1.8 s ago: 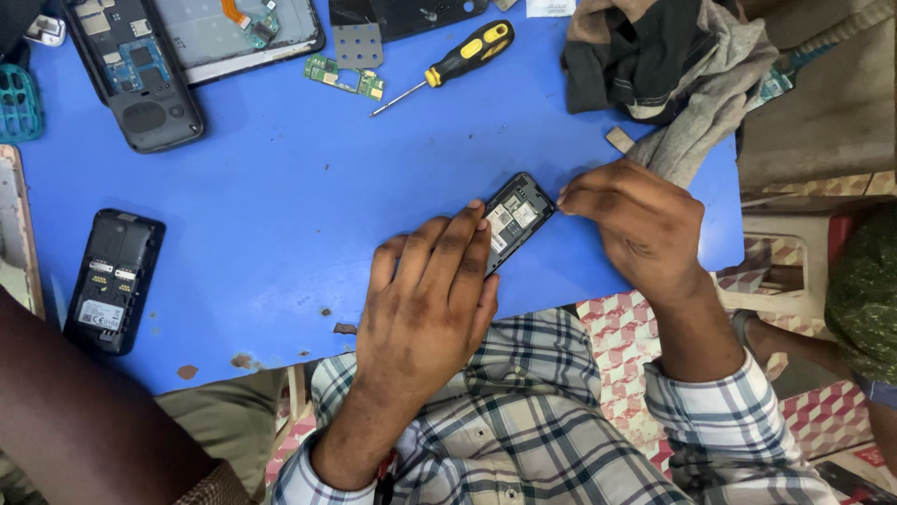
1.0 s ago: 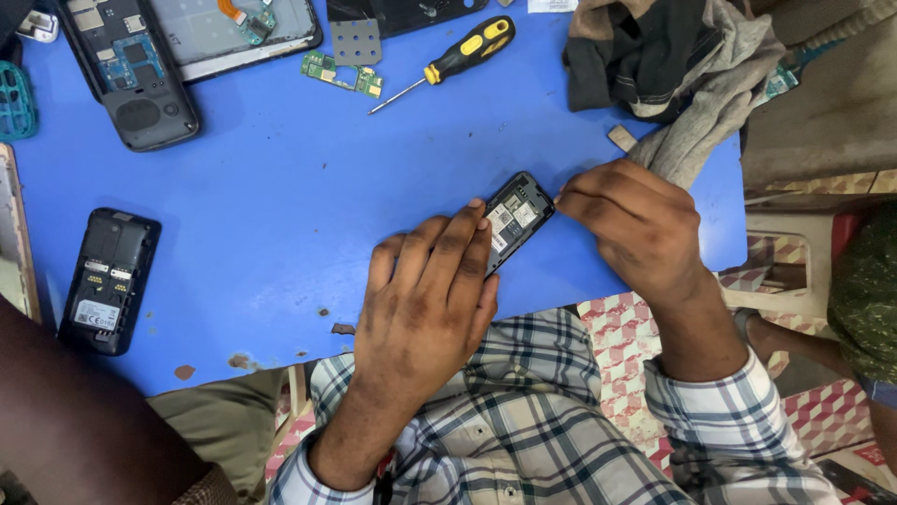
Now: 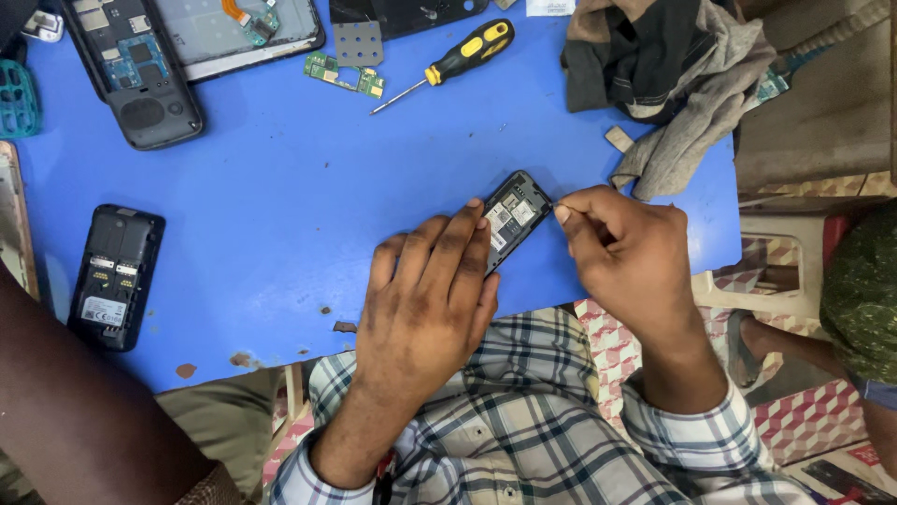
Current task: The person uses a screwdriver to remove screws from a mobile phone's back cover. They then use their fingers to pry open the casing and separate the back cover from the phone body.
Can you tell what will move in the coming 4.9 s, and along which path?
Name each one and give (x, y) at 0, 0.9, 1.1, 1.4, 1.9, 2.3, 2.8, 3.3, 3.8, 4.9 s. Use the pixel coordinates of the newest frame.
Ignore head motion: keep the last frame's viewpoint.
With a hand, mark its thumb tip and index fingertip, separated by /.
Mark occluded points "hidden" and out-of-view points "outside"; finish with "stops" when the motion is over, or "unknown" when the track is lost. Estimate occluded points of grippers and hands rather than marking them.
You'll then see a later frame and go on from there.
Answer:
left hand: (494, 276)/(482, 221) (466, 260)/(473, 216) (471, 262)/(469, 213) (486, 263)/(470, 217) (490, 262)/(473, 213) (489, 262)/(472, 211) (486, 262)/(469, 212) (486, 259)/(468, 217) (486, 259)/(468, 217) (469, 264)/(483, 232)
right hand: (563, 208)/(563, 206) (591, 207)/(587, 194) (596, 207)/(589, 191) (608, 210)/(601, 196) (591, 232)/(577, 228) (571, 241)/(571, 225) (575, 243)/(575, 228) (564, 238)/(567, 230) (566, 240)/(567, 231) (559, 245)/(556, 243)

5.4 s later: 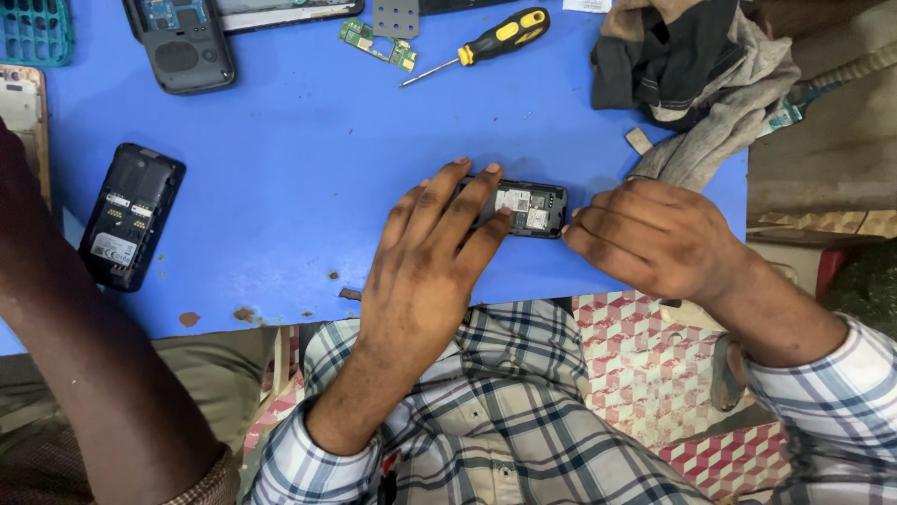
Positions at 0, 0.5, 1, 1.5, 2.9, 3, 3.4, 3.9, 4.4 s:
black phone with open back and white label: (506, 205) (503, 203) (508, 231) (532, 254) (598, 185) (598, 179) (596, 171) (604, 169) (589, 164)
left hand: (482, 250)/(499, 215) (483, 244)/(497, 212) (513, 266)/(497, 212) (526, 316)/(517, 245) (571, 361)/(584, 309) (577, 369)/(590, 316) (548, 297)/(532, 276) (557, 183)/(601, 125) (564, 179)/(609, 116)
right hand: (583, 241)/(574, 227) (593, 237)/(579, 223) (585, 220)/(580, 207) (576, 204)/(573, 193) (576, 218)/(560, 198) (576, 224)/(559, 201) (575, 229)/(556, 206) (571, 223)/(560, 213) (574, 228)/(568, 224)

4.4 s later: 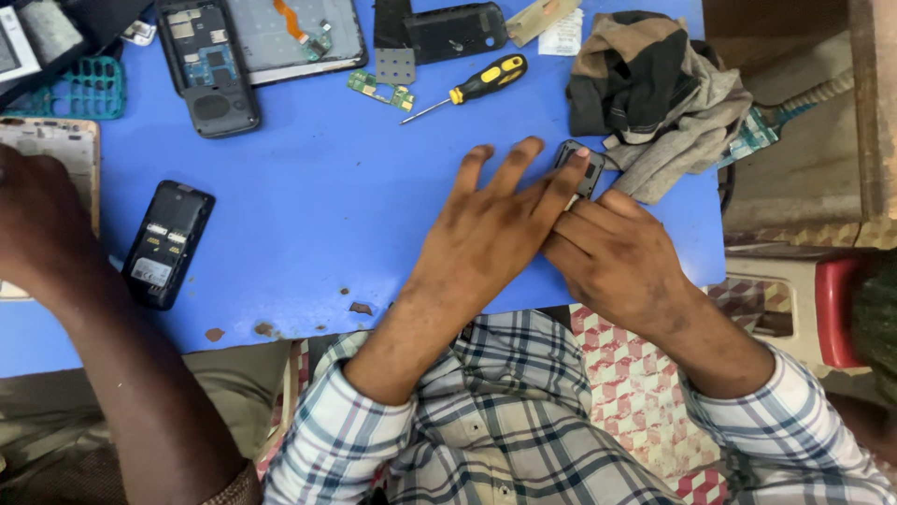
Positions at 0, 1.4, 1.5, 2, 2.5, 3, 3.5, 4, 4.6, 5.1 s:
black phone with open back and white label: (563, 196) (523, 187) (521, 187) (497, 211) (498, 231) (497, 231) (500, 222) (500, 220) (497, 216) (489, 210)
left hand: (543, 210)/(574, 155) (510, 196)/(505, 186) (509, 200)/(505, 184) (509, 248)/(493, 197) (518, 259)/(486, 220) (518, 258)/(482, 217) (506, 259)/(502, 193) (502, 255)/(504, 193) (488, 238)/(509, 205) (484, 237)/(510, 206)
right hand: (556, 252)/(550, 248) (569, 251)/(557, 237) (571, 248)/(560, 236) (577, 252)/(564, 235) (568, 238)/(564, 231) (577, 230)/(577, 221) (567, 252)/(570, 240) (554, 254)/(553, 245) (542, 261)/(540, 253) (536, 257)/(533, 252)

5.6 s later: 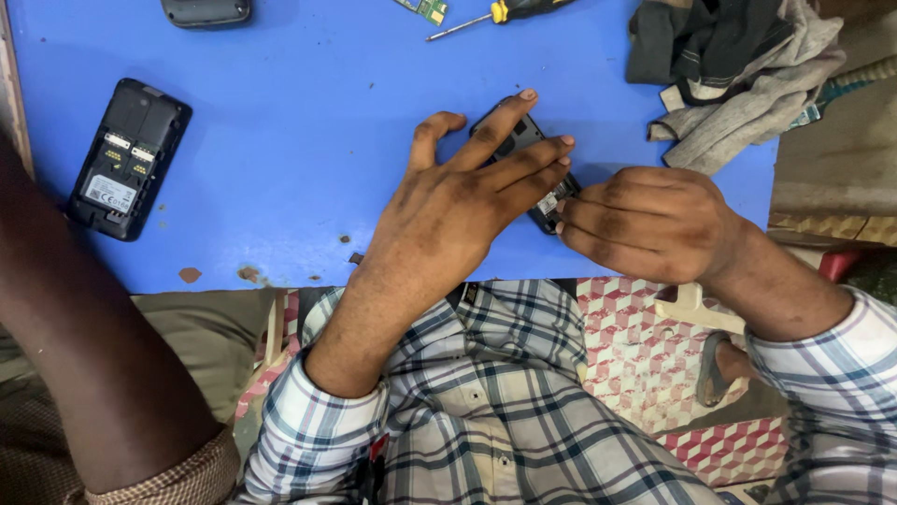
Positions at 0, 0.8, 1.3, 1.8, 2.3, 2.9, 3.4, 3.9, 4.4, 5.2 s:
black phone with open back and white label: (528, 166) (528, 166) (528, 168) (533, 168) (538, 172) (537, 168) (527, 178) (515, 205) (524, 233) (558, 263)
left hand: (525, 200)/(557, 169) (524, 201)/(555, 171) (522, 200)/(553, 169) (524, 200)/(555, 164) (525, 198)/(559, 159) (524, 200)/(558, 160) (526, 205)/(544, 166) (537, 243)/(540, 185) (552, 273)/(541, 209) (545, 360)/(546, 246)
right hand: (571, 230)/(570, 225) (567, 231)/(568, 227) (577, 232)/(565, 226) (586, 233)/(577, 224) (602, 246)/(585, 225) (588, 232)/(584, 233) (593, 227)/(592, 228) (600, 214)/(598, 212) (599, 207)/(596, 204) (589, 205)/(590, 202)

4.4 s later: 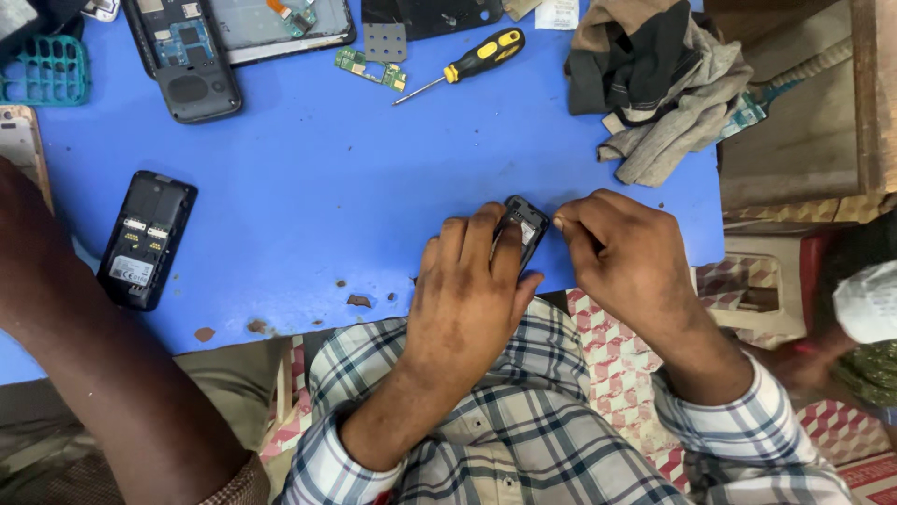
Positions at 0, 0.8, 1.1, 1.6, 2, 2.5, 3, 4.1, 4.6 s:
black phone with open back and white label: (505, 252) (539, 274) (562, 266) (571, 240) (564, 194) (564, 194) (562, 206) (510, 236) (527, 245)
left hand: (536, 285)/(515, 230) (544, 365)/(525, 262) (533, 312)/(537, 264) (553, 311)/(554, 278) (565, 319)/(564, 297) (524, 322)/(515, 314) (516, 241)/(542, 207) (538, 280)/(542, 206) (562, 291)/(550, 223)
right hand: (566, 220)/(562, 217) (557, 219)/(557, 217) (560, 219)/(552, 214) (555, 229)/(545, 222) (550, 239)/(537, 227) (551, 242)/(536, 230) (571, 237)/(565, 231) (594, 242)/(597, 235) (606, 259)/(601, 250)

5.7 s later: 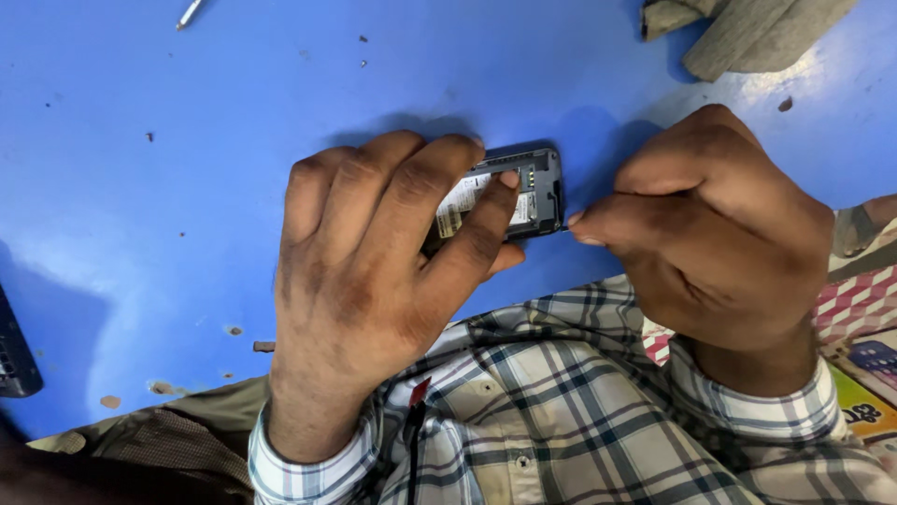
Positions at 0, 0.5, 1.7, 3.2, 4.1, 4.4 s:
black phone with open back and white label: (469, 202) (462, 202) (462, 202) (467, 209) (479, 187) (481, 185)
left hand: (538, 251)/(500, 188) (534, 252)/(491, 187) (525, 256)/(493, 185) (519, 273)/(487, 210) (509, 264)/(492, 193) (508, 268)/(496, 189)
right hand: (579, 212)/(592, 210) (577, 207)/(584, 204) (581, 206)/(600, 197) (619, 219)/(618, 194) (618, 174)/(593, 189) (620, 172)/(589, 191)

